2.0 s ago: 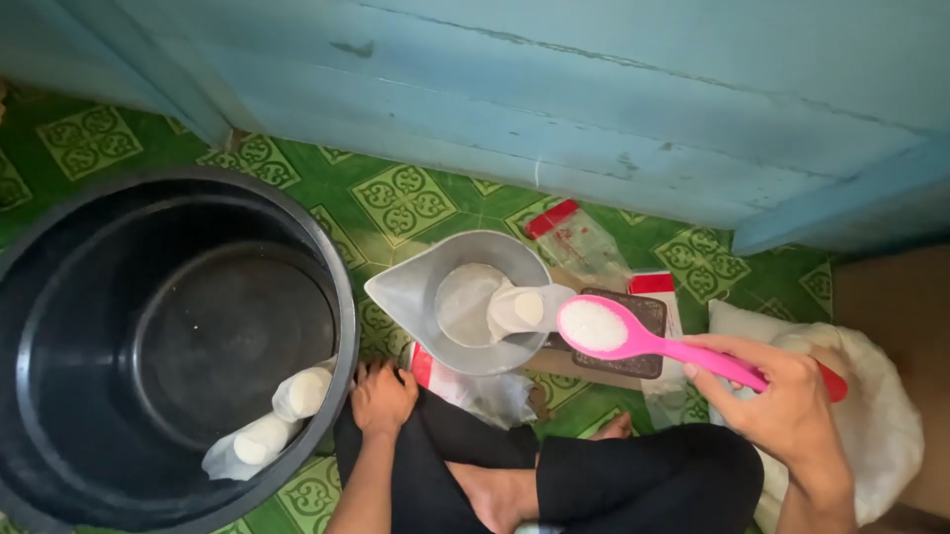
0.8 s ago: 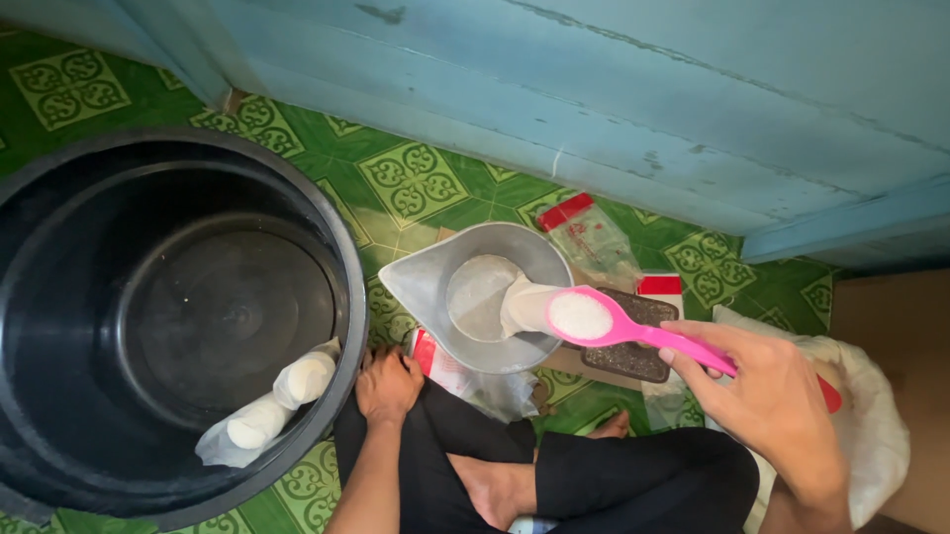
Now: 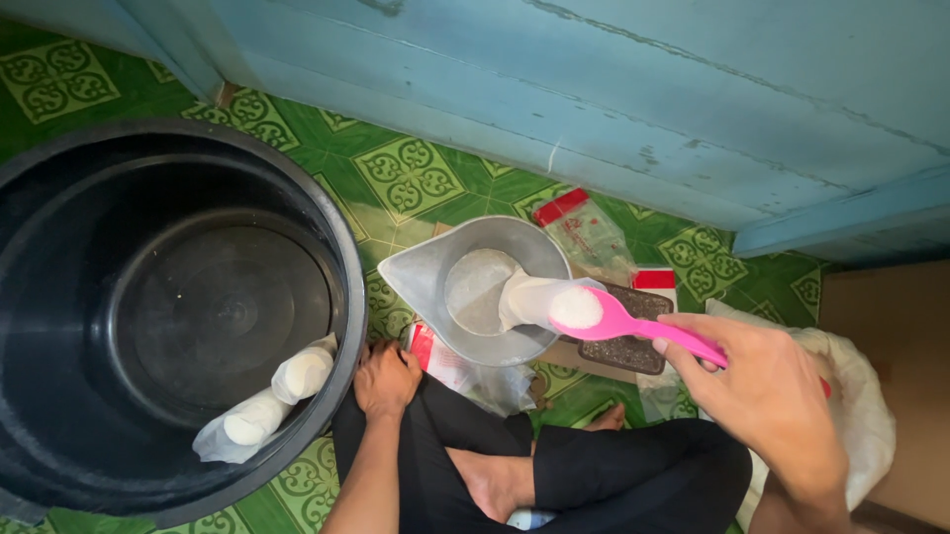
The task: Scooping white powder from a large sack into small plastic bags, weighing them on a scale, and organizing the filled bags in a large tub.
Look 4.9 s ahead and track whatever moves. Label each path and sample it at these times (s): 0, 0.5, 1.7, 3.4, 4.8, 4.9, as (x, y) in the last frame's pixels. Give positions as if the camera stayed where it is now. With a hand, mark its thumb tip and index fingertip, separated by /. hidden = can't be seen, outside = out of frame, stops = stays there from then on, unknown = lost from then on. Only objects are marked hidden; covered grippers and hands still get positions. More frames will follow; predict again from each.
pink plastic spoon: (623, 322) (633, 323) (645, 321) (824, 395) (869, 421) (866, 423)
right hand: (673, 351)/(679, 325) (684, 351)/(687, 330) (678, 348)/(690, 320) (805, 435)/(809, 428) (858, 464)/(856, 439) (852, 458)/(857, 437)

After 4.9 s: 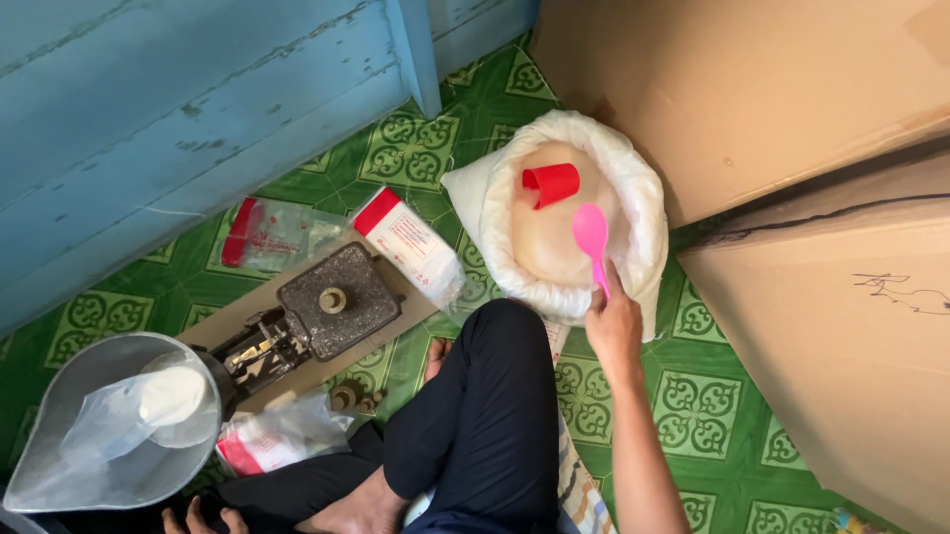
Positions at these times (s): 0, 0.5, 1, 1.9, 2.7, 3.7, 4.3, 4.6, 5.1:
pink plastic spoon: (595, 248) (552, 251) (569, 258) (565, 264) (577, 264) (467, 305) (224, 443) (175, 459) (129, 484)
left hand: (424, 498)/(370, 471) (232, 512)/(203, 499) (231, 514)/(203, 502) (234, 511)/(206, 500) (235, 502)/(209, 493) (212, 513)/(204, 515) outside stops
right hand: (599, 295)/(604, 264) (555, 294)/(556, 262) (577, 308)/(581, 278) (580, 302)/(575, 282) (586, 310)/(588, 283) (514, 330)/(509, 302) (266, 457)/(250, 422) (205, 474)/(196, 435) (146, 501)/(152, 460)

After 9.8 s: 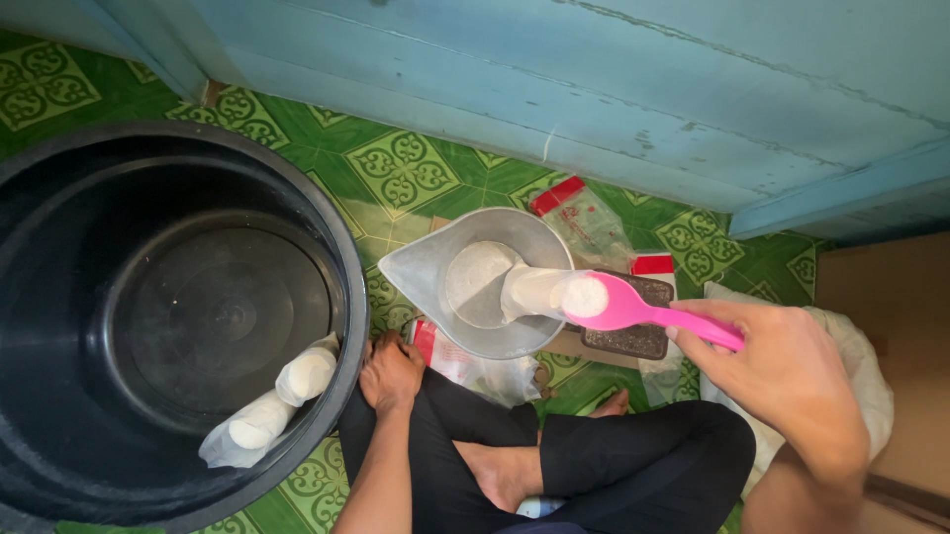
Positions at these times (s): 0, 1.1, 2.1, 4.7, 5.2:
pink plastic spoon: (640, 310) (645, 306) (669, 332) (820, 394) (846, 370)
right hand: (684, 337)/(693, 315) (683, 337)/(692, 314) (722, 366)/(722, 337) (809, 423)/(806, 406) (820, 409)/(828, 389)

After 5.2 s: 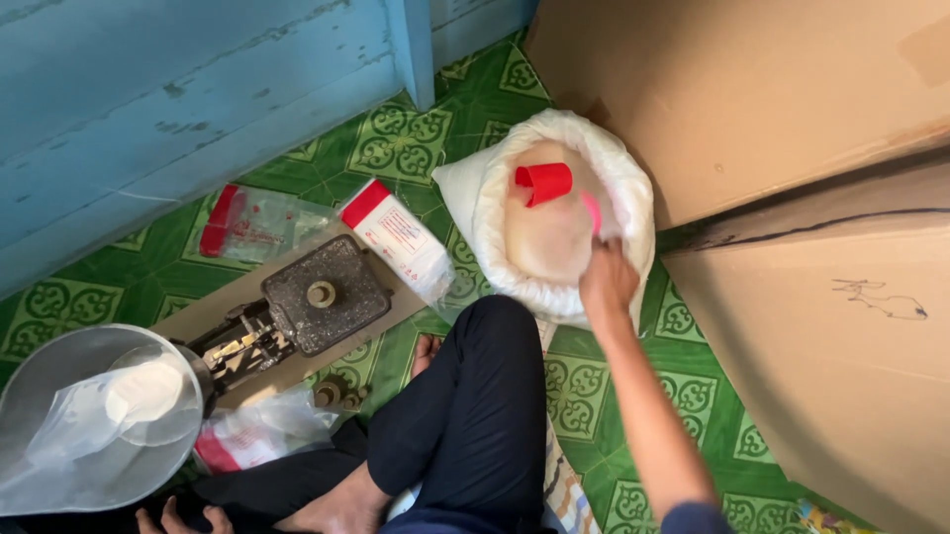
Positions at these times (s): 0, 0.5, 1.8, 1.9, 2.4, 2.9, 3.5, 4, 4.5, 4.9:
pink plastic spoon: (594, 215) (596, 205) (569, 240) (578, 243) (609, 231) (593, 244) (601, 235) (593, 209) (584, 238) (581, 242)
right hand: (596, 269)/(595, 242) (590, 232)/(595, 231) (584, 295)/(585, 267) (589, 295)/(593, 265) (593, 269)/(604, 248) (599, 274)/(593, 255) (610, 281)/(609, 253) (603, 251)/(598, 221) (621, 281)/(599, 249) (619, 288)/(598, 257)

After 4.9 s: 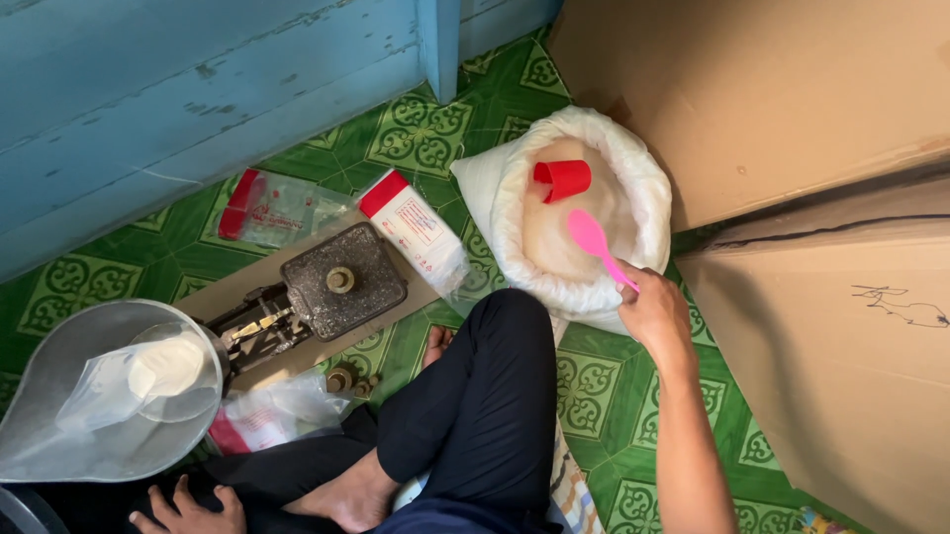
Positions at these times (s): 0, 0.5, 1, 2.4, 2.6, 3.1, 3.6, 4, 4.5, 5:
pink plastic spoon: (600, 248) (556, 227) (567, 237) (585, 260) (579, 263) (578, 264) (587, 268) (591, 271) (572, 279) (354, 376)
left hand: (221, 487)/(185, 479) (221, 491)/(185, 483) (219, 493)/(184, 484) (222, 490)/(187, 482) (224, 490)/(188, 482) (225, 490)/(189, 482) (223, 490)/(188, 480) (221, 487)/(187, 477) (209, 489)/(185, 486) (184, 527)/(183, 529)
right hand: (637, 297)/(616, 263) (584, 254)/(577, 237) (595, 251)/(586, 246) (592, 305)/(596, 281) (592, 305)/(593, 284) (601, 302)/(595, 284) (590, 310)/(601, 286) (594, 315)/(605, 289) (604, 314)/(607, 293) (410, 404)/(394, 369)

